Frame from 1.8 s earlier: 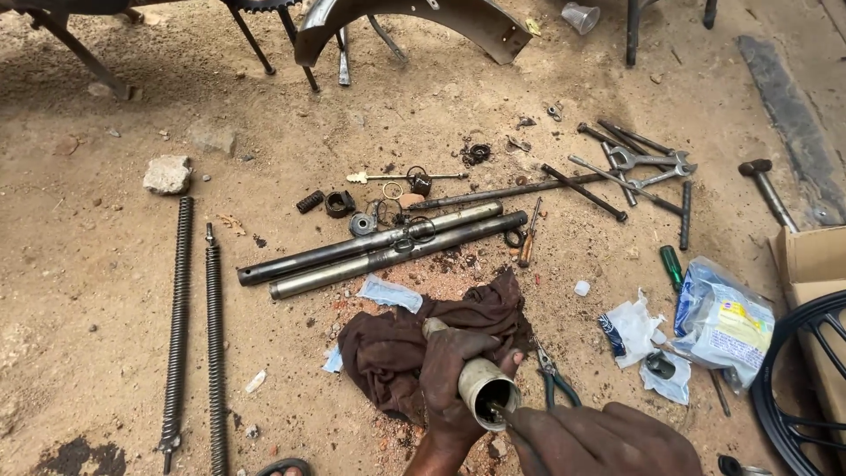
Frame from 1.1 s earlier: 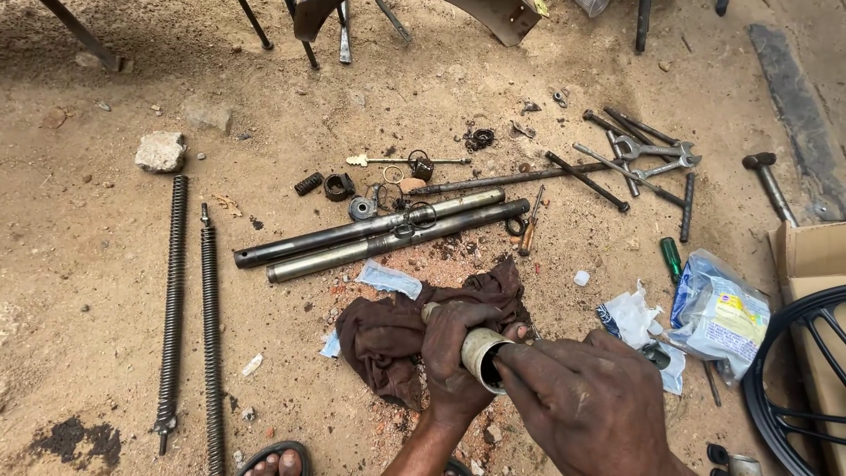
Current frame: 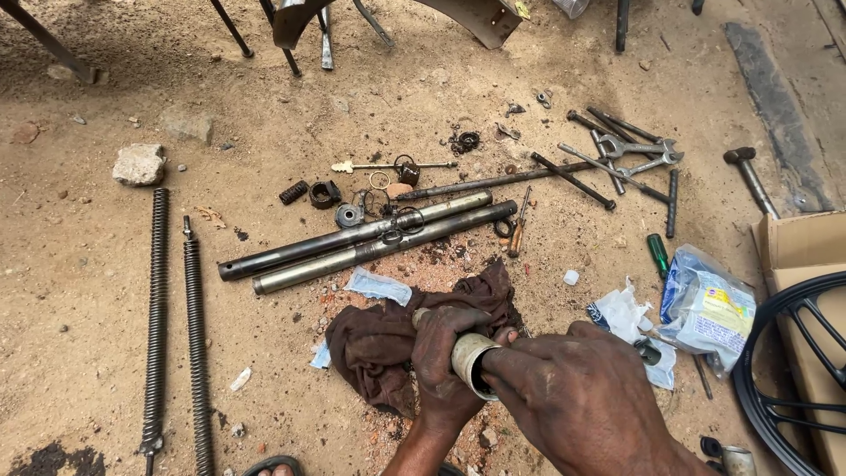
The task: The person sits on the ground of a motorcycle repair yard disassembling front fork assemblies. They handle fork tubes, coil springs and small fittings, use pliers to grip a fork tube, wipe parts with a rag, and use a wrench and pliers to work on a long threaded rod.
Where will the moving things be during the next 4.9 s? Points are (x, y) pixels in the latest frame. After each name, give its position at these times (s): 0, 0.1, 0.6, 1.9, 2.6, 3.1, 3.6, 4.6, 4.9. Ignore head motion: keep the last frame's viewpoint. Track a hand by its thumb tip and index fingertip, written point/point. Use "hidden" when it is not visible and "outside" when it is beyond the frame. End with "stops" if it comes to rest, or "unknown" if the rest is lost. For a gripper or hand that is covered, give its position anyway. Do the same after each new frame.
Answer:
beige metal outer fork tube: (459, 349) (464, 352) (480, 306) (470, 295) (480, 293) (482, 296) (482, 302) (492, 307) (506, 312)
left hand: (517, 336)/(485, 322) (519, 336)/(488, 320) (501, 336)/(492, 289) (506, 336)/(504, 248) (520, 326)/(506, 257) (516, 334)/(493, 268) (515, 342)/(494, 269) (535, 318)/(507, 284) (545, 348)/(541, 286)
right hand: (497, 384)/(495, 370) (500, 386)/(504, 381) (514, 310)/(510, 289) (487, 298)/(519, 285) (490, 301)/(519, 294) (514, 298)/(497, 287) (509, 301)/(497, 297) (512, 315)/(521, 311) (527, 315)/(531, 321)

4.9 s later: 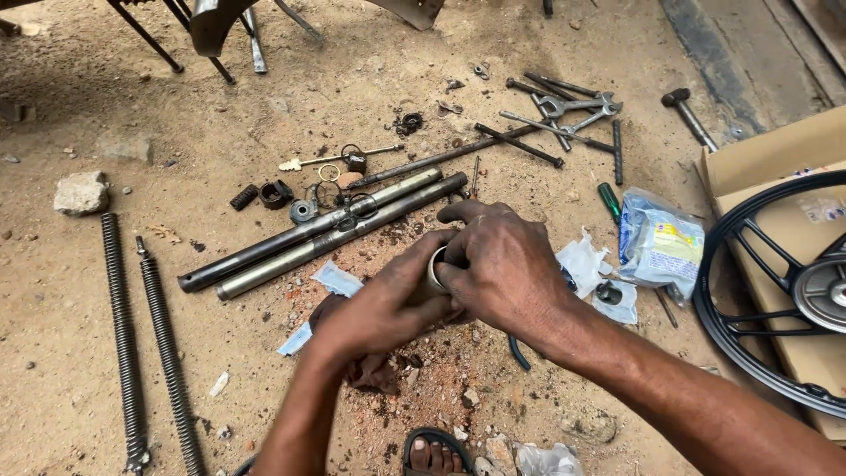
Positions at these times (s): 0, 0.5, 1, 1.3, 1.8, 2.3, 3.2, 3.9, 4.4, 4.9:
beige metal outer fork tube: (434, 272) (428, 267) (430, 262) (420, 280) (414, 269) (425, 283) (414, 268) (373, 291) (460, 299) (461, 255)
blue-handled long-nose pliers: (517, 349) (517, 349) (517, 349) (517, 349) (517, 349) (517, 349) (517, 349) (602, 329) (642, 320) (631, 328)
left hand: (471, 298)/(460, 242) (452, 294)/(452, 232) (459, 284)/(443, 235) (454, 305)/(442, 256) (453, 269)/(427, 242) (464, 293)/(435, 253) (448, 275)/(428, 243) (421, 287)/(403, 279) (489, 323)/(494, 291) (497, 293)/(497, 255)
right hand: (453, 272)/(461, 278) (453, 262)/(463, 266) (455, 264)/(464, 268) (439, 283)/(430, 275) (423, 264)/(409, 249) (440, 280)/(428, 277) (436, 264)/(423, 250) (591, 345)/(610, 365) (641, 349)/(632, 332) (642, 379)/(633, 361)

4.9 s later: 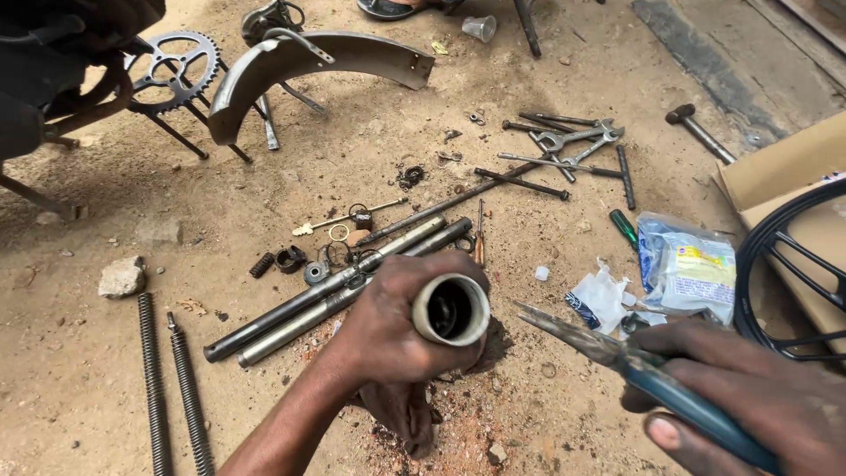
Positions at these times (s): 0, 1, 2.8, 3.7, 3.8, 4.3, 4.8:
beige metal outer fork tube: (446, 312) (389, 302) (429, 315) (394, 291) (392, 281) (386, 273) (385, 294)
blue-handled long-nose pliers: (637, 370) (536, 364) (512, 457) (469, 412) (458, 411) (437, 386) (442, 397)
left hand: (484, 347)/(479, 309) (436, 322)/(452, 306) (438, 315)/(455, 308) (386, 273)/(407, 292) (404, 255)/(420, 272) (382, 239)/(384, 256) (387, 275)/(395, 271)
right hand: (655, 427)/(648, 405) (553, 415)/(566, 383) (545, 474)/outside (493, 411)/(495, 449) (492, 407)/(489, 438) (461, 372)/(454, 418) (463, 384)/(464, 423)

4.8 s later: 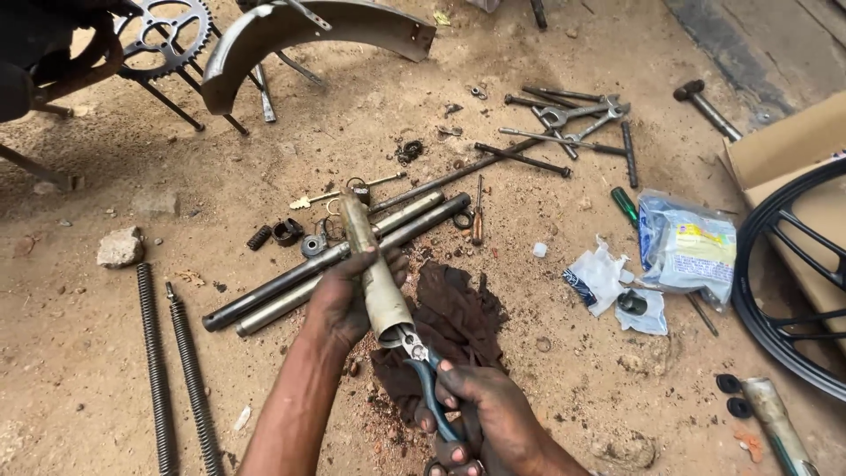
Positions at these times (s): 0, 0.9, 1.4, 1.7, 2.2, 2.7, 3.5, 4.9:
beige metal outer fork tube: (373, 268) (343, 268) (370, 275) (364, 251) (351, 278) (343, 282) (346, 307) (318, 286)
blue-handled long-nose pliers: (427, 370) (438, 390) (447, 412) (442, 378) (433, 397) (459, 396) (450, 426) (441, 405)
left hand: (374, 249)/(383, 246) (329, 225)/(361, 244) (331, 225)/(371, 235) (348, 201)/(350, 222) (316, 191)/(341, 206) (301, 216)/(312, 225) (288, 226)/(305, 224) (252, 206)/(304, 216)
right hand: (450, 358)/(451, 396) (439, 415)/(444, 425) (451, 409)/(451, 434) (440, 392)/(437, 407) (435, 408)/(446, 417) (457, 404)/(457, 413) (473, 416)/(469, 438) (444, 408)/(431, 418)

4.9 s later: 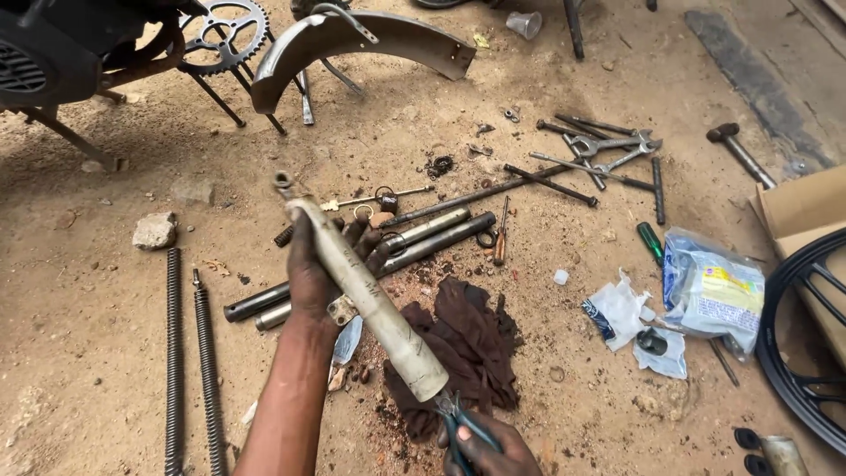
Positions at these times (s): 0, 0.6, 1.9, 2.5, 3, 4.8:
beige metal outer fork tube: (361, 290) (377, 305) (339, 294) (337, 302) (361, 296) (298, 309)
blue-handled long-nose pliers: (460, 424) (463, 432) (426, 393) (409, 402) (437, 409) (543, 394)
left hand: (311, 206)/(355, 220) (354, 219)/(368, 230) (285, 243)/(312, 244) (297, 229)/(313, 242) (332, 221)/(343, 235) (250, 260)/(272, 270)
right hand: (464, 428)/(448, 436) (452, 437)/(449, 440) (455, 411)/(431, 434) (415, 392)/(406, 414) (428, 433)/(433, 430) (540, 431)/(533, 400)

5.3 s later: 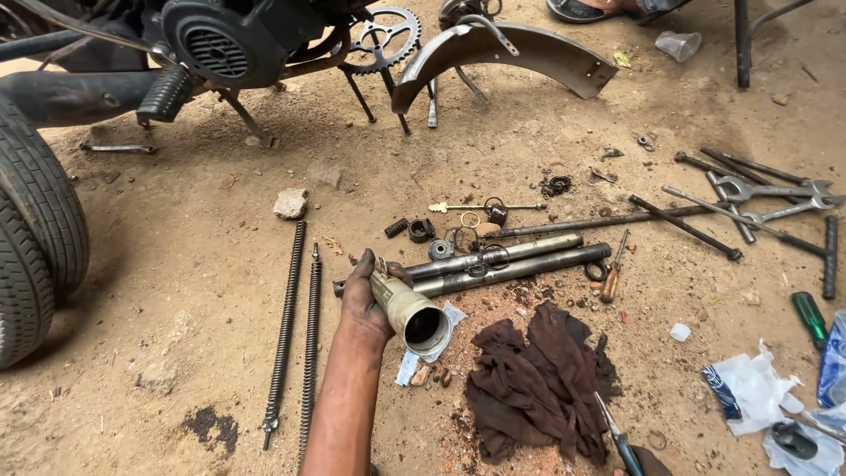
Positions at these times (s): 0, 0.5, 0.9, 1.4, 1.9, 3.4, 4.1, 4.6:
beige metal outer fork tube: (404, 307) (375, 346) (440, 389) (405, 355) outside (465, 349) (637, 376) (617, 372)
blue-handled long-nose pliers: (621, 443) (579, 430) hidden hidden hidden hidden outside outside
long coil fork spring: (311, 350) (311, 350) (311, 350) (311, 350) (310, 360) outside outside outside
left hand: (366, 250)/(379, 265) (330, 294)/(352, 299) (395, 332)/(454, 339) (438, 387)/(415, 329) outside (529, 347)/(501, 324) (695, 404)/(664, 372) (675, 395)/(641, 364)
right hand: (608, 473)/(617, 449) (546, 440)/(549, 374) (382, 422)/(397, 347) (396, 379)/(402, 312) (299, 370)/(322, 367) outside outside outside

